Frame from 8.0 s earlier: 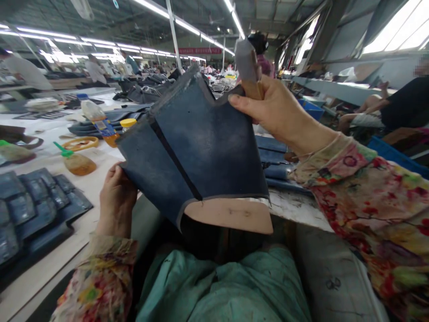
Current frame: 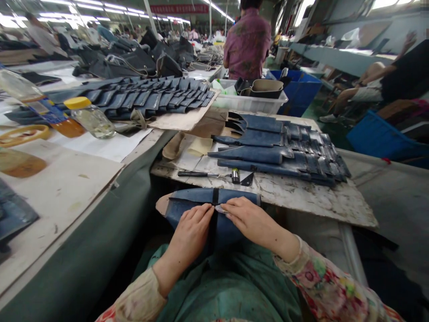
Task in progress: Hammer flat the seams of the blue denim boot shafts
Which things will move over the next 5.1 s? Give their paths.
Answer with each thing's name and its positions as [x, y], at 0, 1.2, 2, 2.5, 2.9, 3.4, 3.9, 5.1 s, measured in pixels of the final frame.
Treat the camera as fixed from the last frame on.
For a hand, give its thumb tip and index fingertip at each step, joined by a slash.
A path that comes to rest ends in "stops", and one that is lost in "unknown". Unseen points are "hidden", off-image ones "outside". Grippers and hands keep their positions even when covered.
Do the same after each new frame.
black-handled hammer: [210, 175] [210, 175] [210, 175] [210, 175] [215, 175] [204, 173] [178, 224] [231, 220]
flat metal scraper tool: [222, 209] [214, 204] [176, 200] [205, 207] [235, 217] [236, 217] [240, 222] [245, 223]
left hand: [205, 220]/[215, 209] [199, 218]/[206, 206] [171, 214]/[174, 203] [174, 208]/[176, 203] [198, 177]/[198, 172] [191, 181]/[185, 181] [156, 250]/[157, 249] [209, 239]/[203, 243]
right hand: [228, 215]/[220, 209] [221, 211]/[211, 206] [181, 209]/[174, 205] [211, 214]/[201, 209] [246, 229]/[232, 217] [246, 230]/[235, 218] [249, 234]/[238, 222] [253, 237]/[241, 224]

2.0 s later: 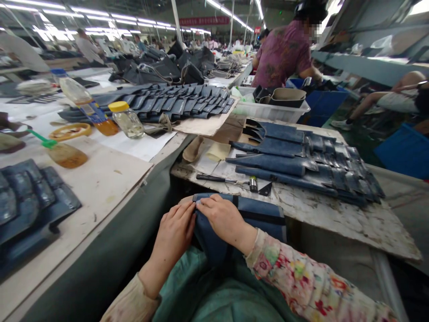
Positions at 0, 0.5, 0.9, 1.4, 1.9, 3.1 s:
black-handled hammer: [229, 182] [229, 182] [234, 181] [227, 179] [204, 227] [256, 230]
flat metal scraper tool: [199, 203] [227, 213] [258, 227] [259, 227] [264, 233] [269, 235]
left hand: [194, 216]/[196, 205] [197, 210]/[198, 206] [216, 182]/[216, 177] [213, 186]/[206, 184] [182, 250]/[181, 249] [233, 246]/[226, 250]
right hand: [204, 212]/[196, 207] [234, 221]/[223, 215] [269, 241]/[254, 227] [270, 243]/[257, 228] [273, 247]/[262, 233] [278, 251]/[265, 236]

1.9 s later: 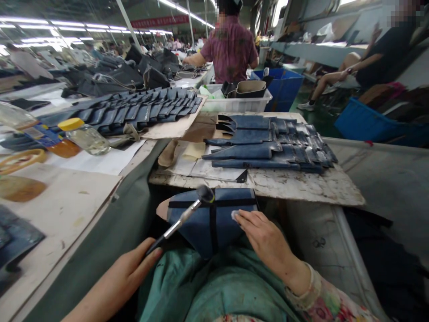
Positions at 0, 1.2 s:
black-handled hammer: [178, 224] [226, 215]
left hand: [159, 251]/[161, 252] [207, 234]/[203, 240]

